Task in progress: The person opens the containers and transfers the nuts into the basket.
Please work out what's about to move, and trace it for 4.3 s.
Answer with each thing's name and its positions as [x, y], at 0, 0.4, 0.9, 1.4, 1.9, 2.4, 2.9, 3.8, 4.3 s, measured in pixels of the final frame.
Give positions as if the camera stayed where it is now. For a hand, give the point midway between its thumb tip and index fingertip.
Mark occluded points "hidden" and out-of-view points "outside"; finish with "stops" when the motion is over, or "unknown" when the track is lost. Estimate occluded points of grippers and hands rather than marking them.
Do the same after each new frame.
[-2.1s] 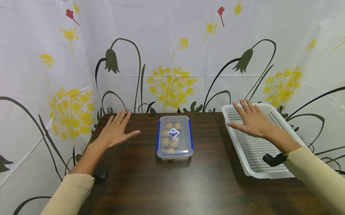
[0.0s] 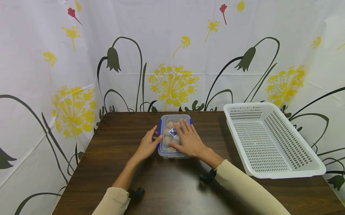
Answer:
left hand: [153, 130] [154, 130] [154, 129] [153, 129] [152, 130] [150, 131] [152, 129] [172, 133] [173, 135]
right hand: [165, 132] [165, 132] [165, 133] [165, 133] [165, 133] [166, 133] [174, 130] [185, 130] [185, 130]

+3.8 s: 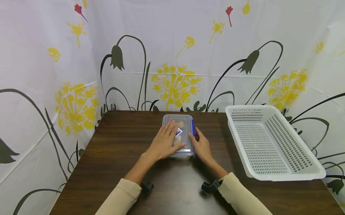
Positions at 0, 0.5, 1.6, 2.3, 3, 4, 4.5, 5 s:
clear plastic lid with blue rim: [177, 134] [177, 134] [177, 134] [177, 134] [177, 134] [177, 134] [178, 133] [177, 127]
right hand: [186, 130] [187, 130] [187, 129] [191, 132] [186, 127] [182, 126] [182, 125] [184, 120]

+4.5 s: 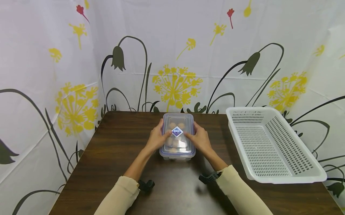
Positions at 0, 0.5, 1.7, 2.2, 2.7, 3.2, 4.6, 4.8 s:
clear plastic lid with blue rim: [178, 134] [178, 128] [181, 113] [182, 111] [182, 111] [179, 112] [158, 119] [155, 120]
left hand: [160, 124] [159, 119] [163, 104] [161, 106] [162, 109] [158, 105] [142, 122] [140, 123]
right hand: [182, 126] [184, 121] [189, 107] [194, 105] [193, 106] [189, 112] [163, 126] [160, 128]

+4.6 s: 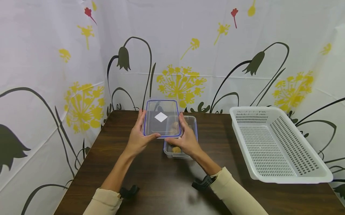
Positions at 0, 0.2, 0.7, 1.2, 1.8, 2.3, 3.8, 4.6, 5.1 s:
clear plastic lid with blue rim: [162, 118] [160, 119] [151, 123] [141, 127] [134, 136] [132, 141] stops
left hand: [147, 121] [145, 122] [135, 128] [125, 134] [118, 140] [116, 145] [120, 144] [136, 139] [150, 138]
right hand: [166, 125] [164, 127] [154, 130] [143, 134] [136, 143] [134, 148] [132, 143] [160, 130] [171, 131]

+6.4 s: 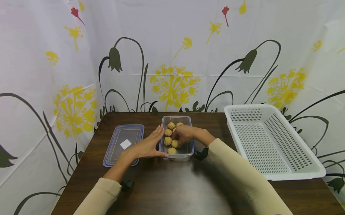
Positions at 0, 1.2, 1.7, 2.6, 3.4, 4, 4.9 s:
walnut: [175, 143] [176, 141] [178, 137] [194, 126] [221, 118] [238, 116] [243, 129]
right hand: [169, 144] [169, 141] [171, 138] [188, 127] [214, 119] [230, 117] [235, 130]

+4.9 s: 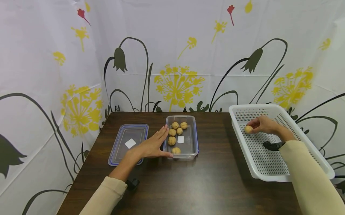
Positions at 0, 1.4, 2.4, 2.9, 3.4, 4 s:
right hand: [240, 130] [239, 122] [214, 119] [197, 125] [185, 132] [175, 143]

